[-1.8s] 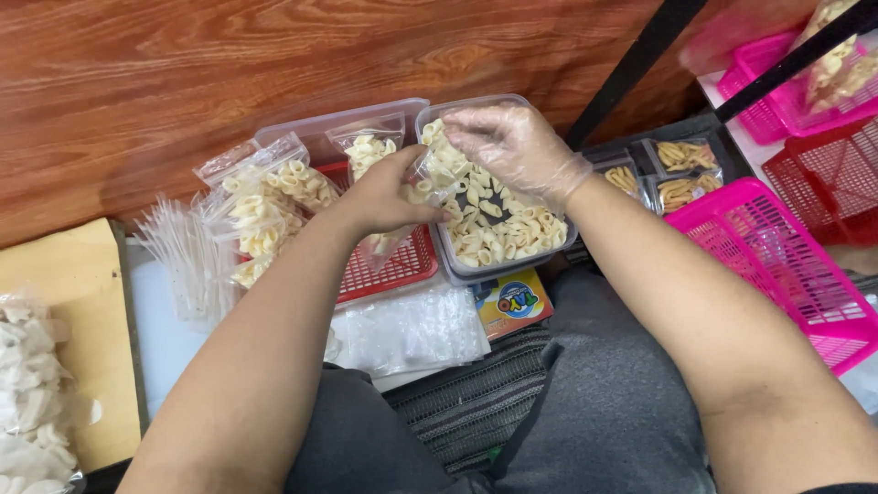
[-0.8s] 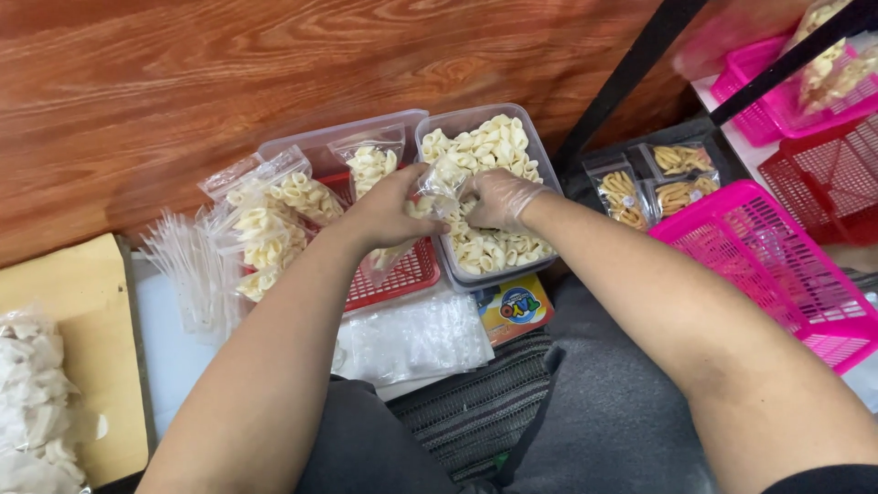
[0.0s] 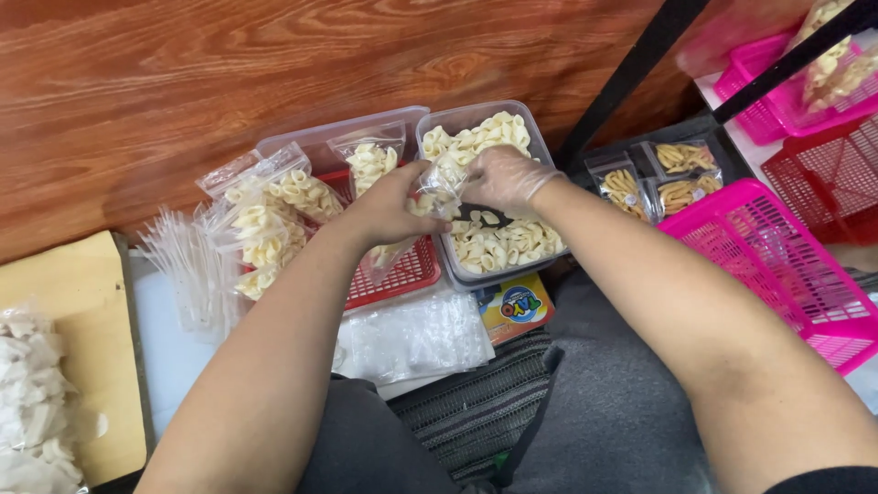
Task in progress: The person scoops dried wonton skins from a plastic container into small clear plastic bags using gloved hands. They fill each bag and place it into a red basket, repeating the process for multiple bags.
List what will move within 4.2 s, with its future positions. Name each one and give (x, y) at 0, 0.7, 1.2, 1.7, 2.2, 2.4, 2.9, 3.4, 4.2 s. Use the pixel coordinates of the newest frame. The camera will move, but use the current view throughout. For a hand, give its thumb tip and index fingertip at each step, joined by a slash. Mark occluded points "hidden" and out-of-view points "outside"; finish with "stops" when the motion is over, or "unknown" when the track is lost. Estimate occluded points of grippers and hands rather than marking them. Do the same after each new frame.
left hand: (449, 233)/(434, 171) (447, 231)/(438, 161) (458, 222)/(449, 154) (458, 218)/(441, 152) (442, 227)/(431, 167) stops
right hand: (460, 203)/(465, 197) (452, 172)/(442, 141) (438, 212)/(439, 216) (440, 178)/(443, 193) (476, 212)/(460, 190) (461, 211)/(452, 197) (455, 216)/(454, 202) (479, 161)/(482, 144) (488, 219)/(478, 192)

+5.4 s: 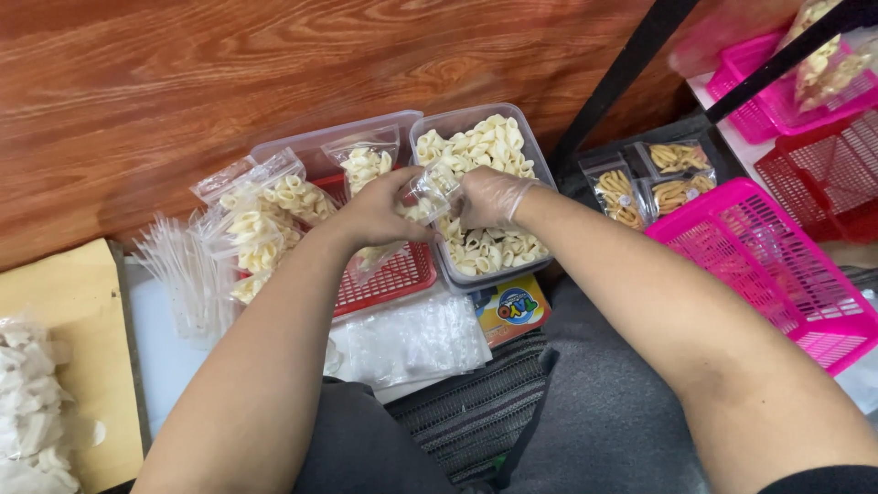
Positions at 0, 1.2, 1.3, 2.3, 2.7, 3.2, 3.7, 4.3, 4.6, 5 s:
left hand: (433, 242)/(427, 177) (436, 241)/(431, 178) (437, 239)/(430, 177) (448, 217)/(434, 159) (449, 223)/(436, 164) (435, 233)/(428, 172) (437, 233)/(429, 172) (437, 236)/(431, 175) (438, 228)/(428, 168) (441, 224)/(426, 162)
right hand: (464, 227)/(459, 220) (461, 193)/(463, 178) (461, 177)/(463, 159) (426, 206)/(429, 215) (420, 178)/(453, 221) (480, 225)/(465, 201) (460, 243)/(450, 225) (462, 177)/(458, 162) (450, 159)/(442, 137) (466, 129)/(458, 124)

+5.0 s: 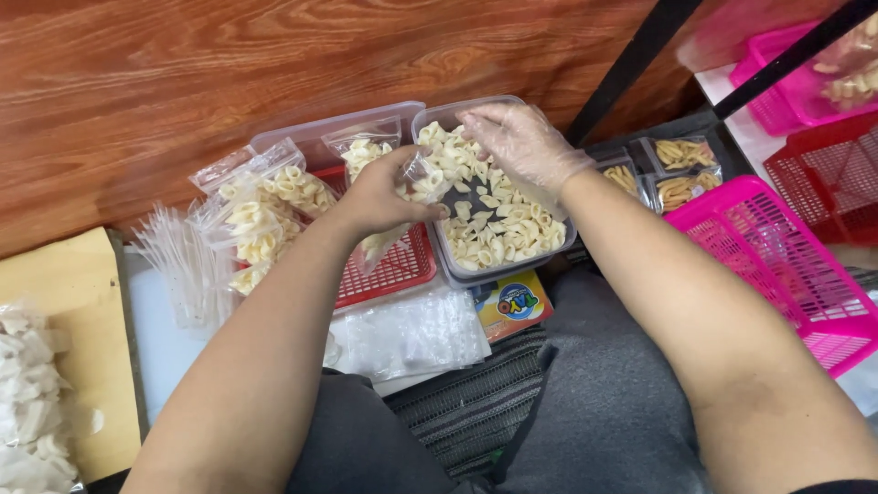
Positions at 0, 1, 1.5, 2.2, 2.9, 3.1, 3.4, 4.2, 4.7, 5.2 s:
right hand: (468, 121)/(460, 115) (472, 212)/(459, 208) (457, 220)/(446, 211) (441, 156)/(439, 132) (445, 140)/(439, 145) (472, 110)/(473, 131) (478, 240)/(458, 215) (460, 157)/(459, 140) (470, 138)/(464, 119) (461, 242)/(453, 232)

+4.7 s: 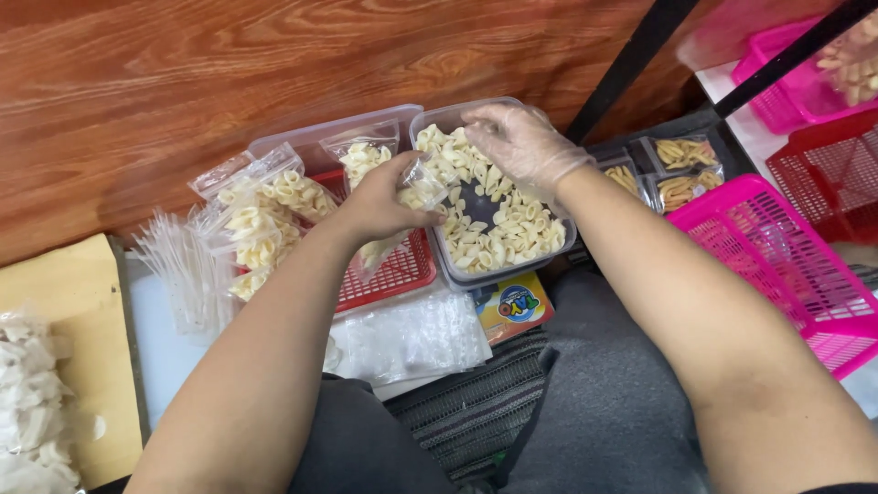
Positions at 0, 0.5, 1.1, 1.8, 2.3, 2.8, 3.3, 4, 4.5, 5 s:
right hand: (468, 142)/(463, 123) (461, 245)/(453, 235) (465, 218)/(455, 205) (437, 182)/(418, 159) (471, 221)/(454, 187) (457, 238)/(450, 227) (465, 218)/(459, 206) (443, 168)/(445, 147) (437, 151)/(430, 134) (460, 240)/(459, 208)

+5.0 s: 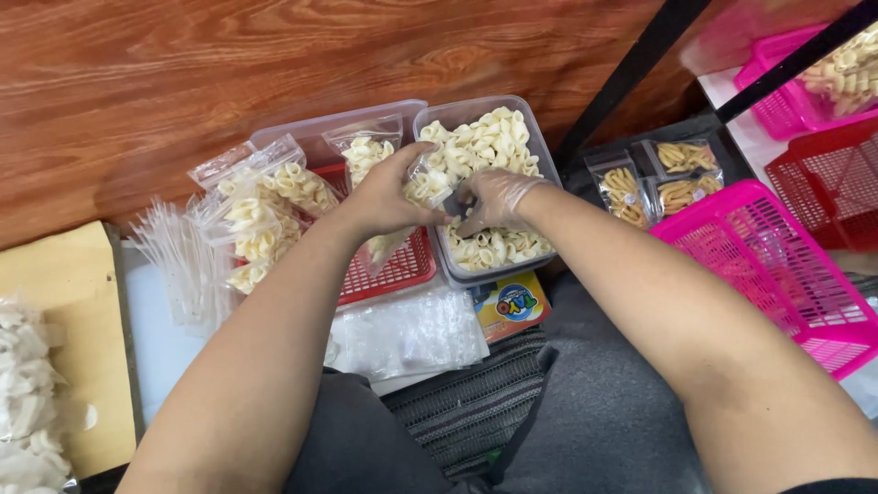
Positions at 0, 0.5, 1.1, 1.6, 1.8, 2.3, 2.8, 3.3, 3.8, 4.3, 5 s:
right hand: (460, 237)/(460, 204) (461, 229)/(455, 221) (469, 236)/(460, 226) (479, 169)/(481, 156) (468, 167)/(468, 147) (447, 170)/(433, 152) (495, 217)/(474, 200) (473, 227)/(460, 219) (458, 226)/(452, 220) (456, 220)/(456, 204) (462, 165)/(459, 140)

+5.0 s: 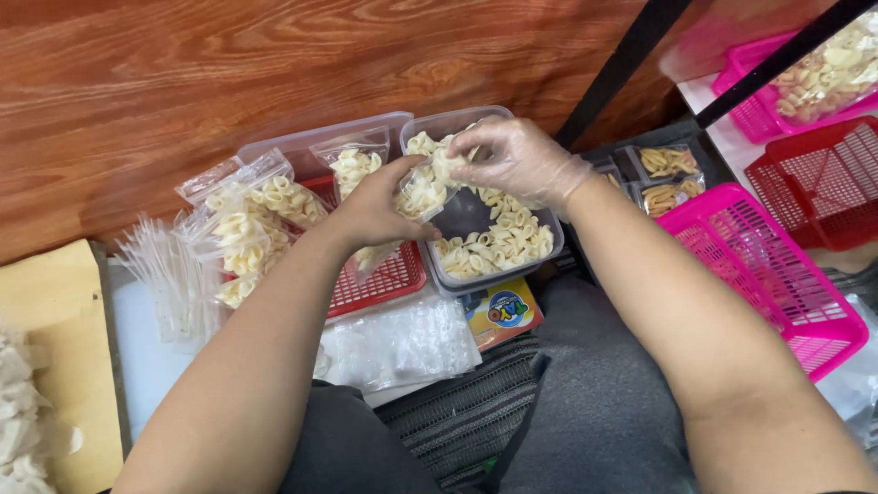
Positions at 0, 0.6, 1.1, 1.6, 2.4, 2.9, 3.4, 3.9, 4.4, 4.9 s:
small clear zip bag of pale snack pieces: (405, 210) (404, 207) (394, 197) (363, 223) (355, 220) (361, 222) (363, 214) (389, 159) (386, 161) (387, 174)
left hand: (438, 238)/(429, 159) (438, 231)/(424, 154) (439, 222)/(402, 135) (361, 147)/(368, 143) (356, 145)/(365, 142) (375, 153)/(383, 151) (375, 145)/(384, 145) (362, 206)/(344, 194) (365, 207)/(338, 187) (376, 245)/(346, 137)
right hand: (449, 176)/(445, 152) (440, 174)/(433, 164) (412, 190)/(405, 178) (387, 200)/(381, 163) (378, 202)/(365, 189) (384, 208)/(378, 204) (393, 207)/(381, 197) (429, 131)/(413, 134) (430, 129)/(415, 131) (412, 146)/(400, 139)

